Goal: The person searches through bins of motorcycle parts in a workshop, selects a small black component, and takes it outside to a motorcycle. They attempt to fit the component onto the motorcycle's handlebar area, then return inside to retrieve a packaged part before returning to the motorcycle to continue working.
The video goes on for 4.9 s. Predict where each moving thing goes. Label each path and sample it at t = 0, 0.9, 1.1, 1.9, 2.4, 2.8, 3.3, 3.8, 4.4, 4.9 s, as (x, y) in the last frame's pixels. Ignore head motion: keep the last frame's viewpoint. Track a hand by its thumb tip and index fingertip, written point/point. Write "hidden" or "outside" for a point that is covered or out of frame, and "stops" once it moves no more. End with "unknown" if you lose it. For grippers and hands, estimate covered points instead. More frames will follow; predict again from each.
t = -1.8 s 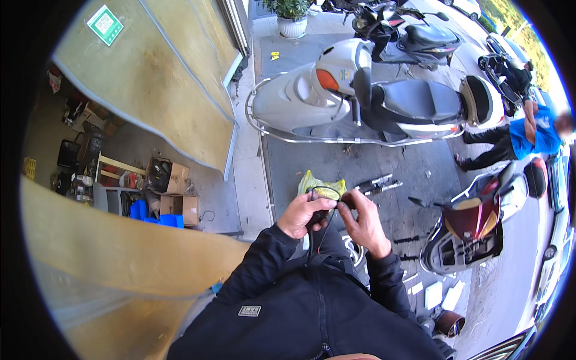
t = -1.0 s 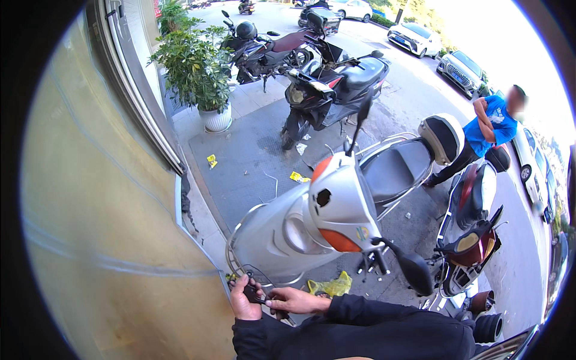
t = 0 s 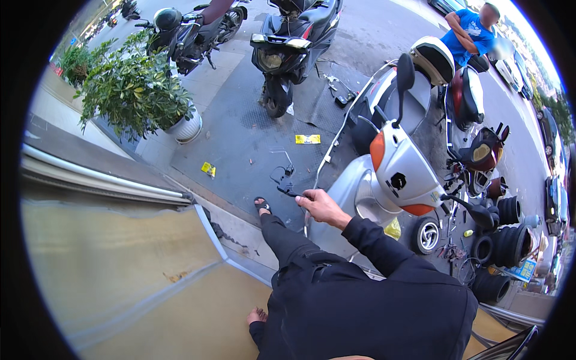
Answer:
black brake lever assembly with wire: (286, 187) (276, 52) (292, 34) (337, 19) (329, 21) (314, 29) (315, 22) (310, 14) (310, 26) (311, 31)
black scooter's handlebar with mirror: (289, 4) (289, 4) (289, 4) (289, 4) (289, 4) (283, 19) (294, 2) stops
left hand: (254, 305)/(256, 306) (272, 49)/(278, 52) (297, 32)/(297, 35) (342, 22)/(337, 24) (333, 20)/(329, 23) (316, 26)/(313, 30) (313, 19)/(314, 21) (310, 7)/(312, 11) (317, 22)/(315, 28) (314, 26)/(316, 30)
right hand: (297, 197)/(301, 207) (277, 57)/(276, 61) (301, 39)/(302, 45) (345, 19)/(347, 19) (338, 18)/(339, 17) (323, 15)/(321, 10) (327, 15)/(332, 13) (316, 7)/(319, 13) (318, 23)/(322, 24) (321, 24)/(320, 20)

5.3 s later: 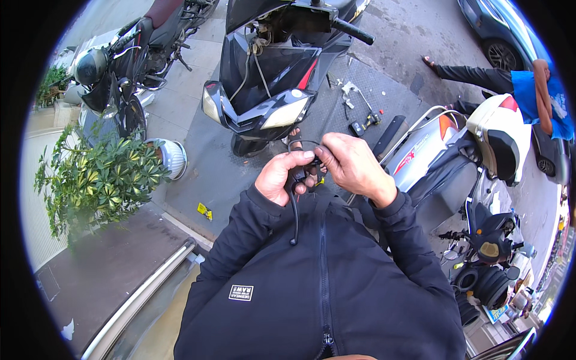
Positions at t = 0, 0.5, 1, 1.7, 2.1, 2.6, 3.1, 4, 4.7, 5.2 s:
black brake lever assembly with wire: (299, 174) (313, 168) (322, 153) (310, 98) (289, 82) (280, 80) (285, 74) (293, 77) (293, 71) (294, 72)
small metal bolt: hidden hidden (344, 134) (339, 72) (317, 73) (303, 66) (309, 63) (318, 67) (318, 61) (320, 61)
left hand: (306, 153)/(313, 158) (323, 149)/(328, 152) (331, 133)/(335, 137) (316, 80)/(320, 89) (297, 65)/(303, 71) (286, 62)/(292, 69) (288, 58)/(294, 67) (297, 62)/(306, 73) (298, 56)/(305, 65) (300, 56)/(309, 67)
right hand: (318, 152)/(328, 150) (339, 148)/(347, 149) (349, 137)/(352, 128) (344, 77)/(344, 69) (315, 63)/(317, 80) (304, 67)/(306, 63) (309, 63)/(312, 62) (318, 71)/(320, 63) (320, 64)/(321, 58) (320, 60)/(324, 62)

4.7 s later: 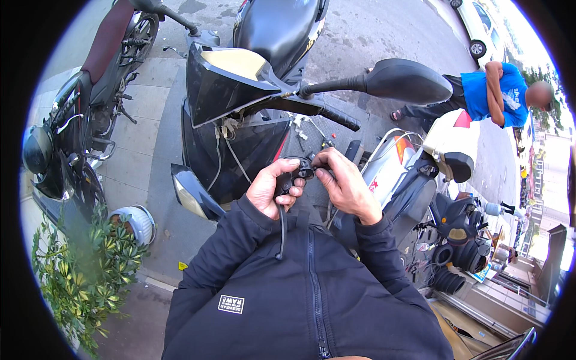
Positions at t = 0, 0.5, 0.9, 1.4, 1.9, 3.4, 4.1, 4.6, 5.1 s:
black brake lever assembly with wire: (289, 178) (290, 178) (295, 180) (296, 186) (300, 189) (301, 122) (305, 125) (308, 122) (303, 133)
black scooter's handlebar with mirror: (245, 83) (245, 83) (245, 83) (245, 83) (245, 83) (241, 86) (243, 86) (253, 92) (288, 87)
left hand: (292, 161)/(299, 168) (294, 160)/(303, 169) (298, 160)/(310, 171) (301, 167)/(311, 177) (309, 167)/(313, 174) (293, 104)/(296, 102) (296, 107)/(300, 104) (303, 115)/(306, 108) (290, 122)/(301, 114)
right hand: (318, 172)/(319, 164) (317, 166)/(320, 164) (325, 174)/(324, 163) (332, 173)/(330, 171) (313, 179)/(314, 167) (350, 106)/(351, 120) (351, 107)/(350, 121) (358, 108)/(354, 121) (364, 105)/(351, 119)

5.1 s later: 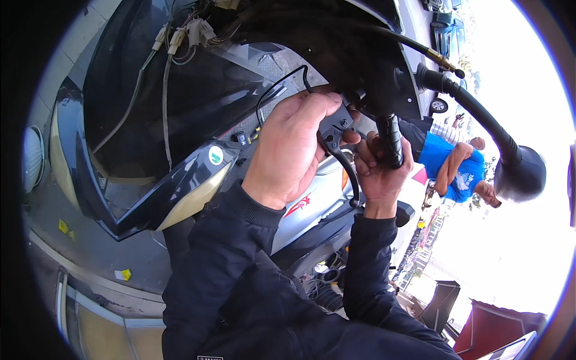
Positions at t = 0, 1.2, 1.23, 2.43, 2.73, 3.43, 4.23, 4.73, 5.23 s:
black brake lever assembly with wire: (334, 129) (337, 106) (336, 104) (308, 292) outside outside outside outside outside
black scooter's handlebar with mirror: (333, 40) outside outside outside outside hidden hidden hidden hidden
left hand: (328, 95)/(347, 94) (346, 68)/(353, 69) (343, 68)/(351, 69) (325, 279)/(320, 274) (285, 348)/(277, 347) outside outside outside outside
right hand: (404, 133)/(376, 138) (389, 126)/(360, 135) (389, 126)/(359, 135) (353, 279)/(337, 267) outside/(301, 356) outside outside outside outside

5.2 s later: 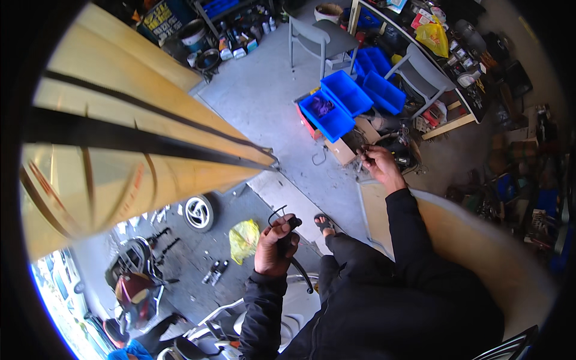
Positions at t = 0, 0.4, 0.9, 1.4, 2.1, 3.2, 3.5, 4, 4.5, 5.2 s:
black brake lever assembly with wire: (287, 236) (280, 119) (215, 39) outside outside outside outside outside outside outside
small metal bolt: hidden hidden (220, 23) outside hidden hidden hidden hidden hidden hidden
left hand: (284, 228)/(290, 217) (267, 105)/(280, 101) (210, 34)/(215, 36) outside outside outside outside outside outside outside
right hand: (365, 152)/(360, 148) (306, 66)/(299, 68) (222, 21)/(218, 23) outside outside outside outside outside outside outside

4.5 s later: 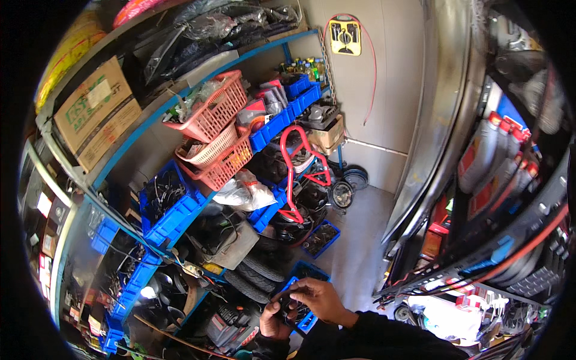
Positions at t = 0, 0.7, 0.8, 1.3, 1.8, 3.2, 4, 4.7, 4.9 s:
black brake lever assembly with wire: (288, 306) (263, 221) (271, 207) (297, 165) (290, 175) (230, 295) (222, 292) (229, 287) (227, 288)
left hand: (274, 303)/(288, 291) (253, 220)/(261, 217) (263, 205)/(269, 205) (291, 163)/(297, 168) (289, 170)/(287, 173) (230, 290)/(228, 286) (222, 291)/(220, 287) (235, 285)/(231, 280) (230, 287)/(228, 281)
right hand: (293, 293)/(291, 287) (270, 210)/(269, 207) (278, 198)/(276, 195) (302, 158)/(298, 157) (292, 168)/(295, 170) (228, 281)/(237, 284) (221, 281)/(229, 283) (221, 277)/(223, 275) (215, 278)/(234, 278)

